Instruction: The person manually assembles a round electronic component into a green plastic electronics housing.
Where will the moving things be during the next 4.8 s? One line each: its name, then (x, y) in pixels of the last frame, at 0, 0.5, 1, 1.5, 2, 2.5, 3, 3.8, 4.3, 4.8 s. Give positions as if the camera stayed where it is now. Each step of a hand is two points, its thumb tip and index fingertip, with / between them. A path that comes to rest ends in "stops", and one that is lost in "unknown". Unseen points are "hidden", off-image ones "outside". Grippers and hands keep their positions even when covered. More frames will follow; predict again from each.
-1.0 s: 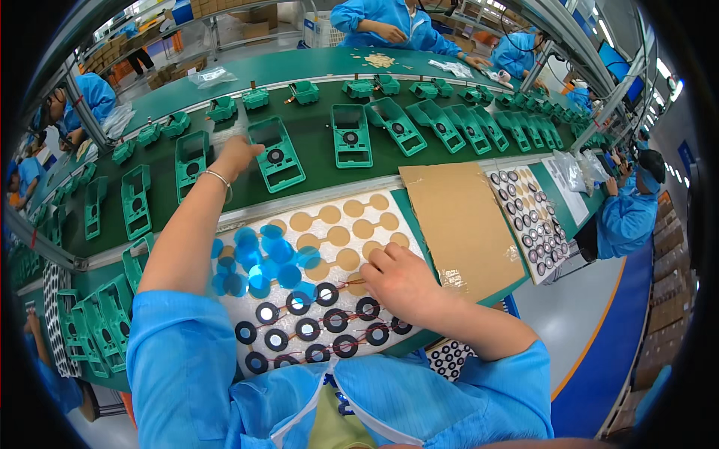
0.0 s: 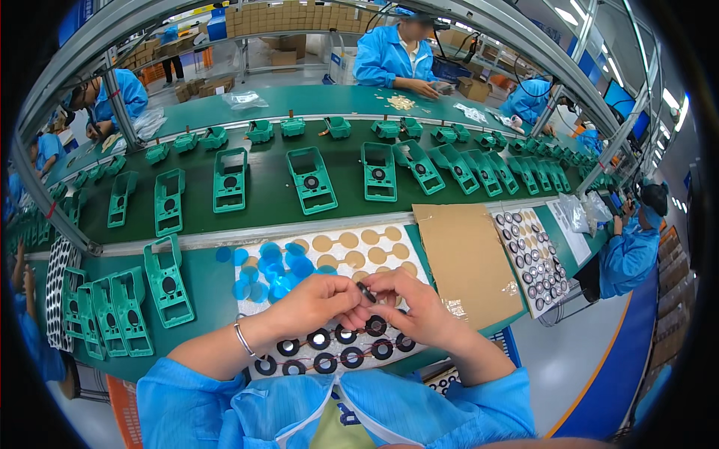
green plastic housing: (230, 180) (230, 180) (230, 180) (230, 180) (230, 180) (230, 180) (245, 180) (285, 241) (278, 245) (257, 183)
round black speaker with wires: (366, 293) (358, 302) (351, 305) (344, 307) (378, 267) (354, 280) (325, 238) (287, 259) (282, 262) (258, 189)
round blue backing film: hidden hidden hidden (350, 304) (326, 284) (321, 287) stops
left hand: (360, 297)/(365, 308) (348, 310)/(345, 313) (341, 307)/(342, 309) (341, 303)/(340, 310) (307, 279)/(305, 278) (275, 227)/(276, 227) (244, 196)/(239, 198) (283, 287)/(286, 269) (277, 293)/(280, 277) (255, 206)/(251, 207)
right hand: (375, 307)/(375, 286) (369, 317)/(357, 290) (358, 316)/(352, 297) (352, 323)/(347, 292) (386, 276)/(389, 251) (365, 295)/(361, 266) (334, 252)/(336, 233) (313, 275)/(297, 258) (315, 271)/(313, 243) (313, 232)/(322, 224)

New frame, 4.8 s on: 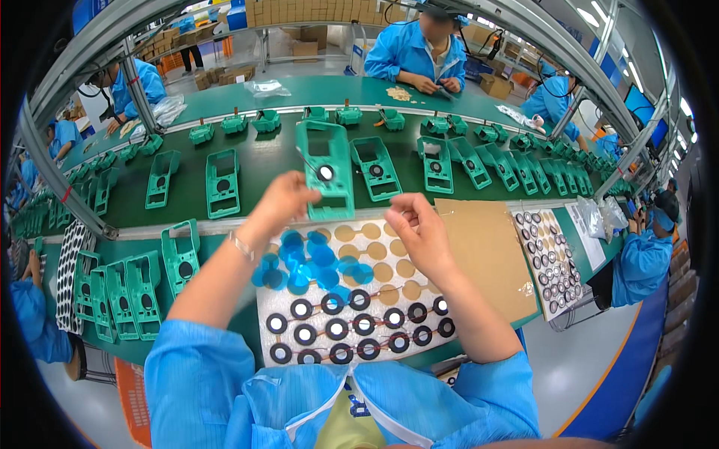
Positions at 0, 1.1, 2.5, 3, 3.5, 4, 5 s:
green plastic housing: (326, 166) (287, 170) stops
green plastic housing: (222, 183) (222, 183) (222, 183) (222, 183) (222, 183) (222, 183) (240, 178)
round black speaker with wires: (325, 173) (287, 175) stops
round black speaker with wires: (333, 303) hidden (345, 267) (339, 274) (357, 256) (369, 249) (330, 220)
round blue backing film: hidden hidden hidden hidden (311, 268) (318, 281) (318, 281)
left hand: (319, 190)/(313, 191) (337, 317)/(333, 305) (312, 272)/(319, 277) (314, 274)/(319, 276) (306, 271)/(306, 275) (280, 213)/(280, 213) (236, 185)/(232, 188)
right hand: (387, 218)/(393, 210) (348, 305)/(349, 301) (340, 291)/(337, 258) (336, 294)/(329, 265) (350, 275)/(353, 249) (360, 265)/(364, 240) (316, 235)/(317, 216)

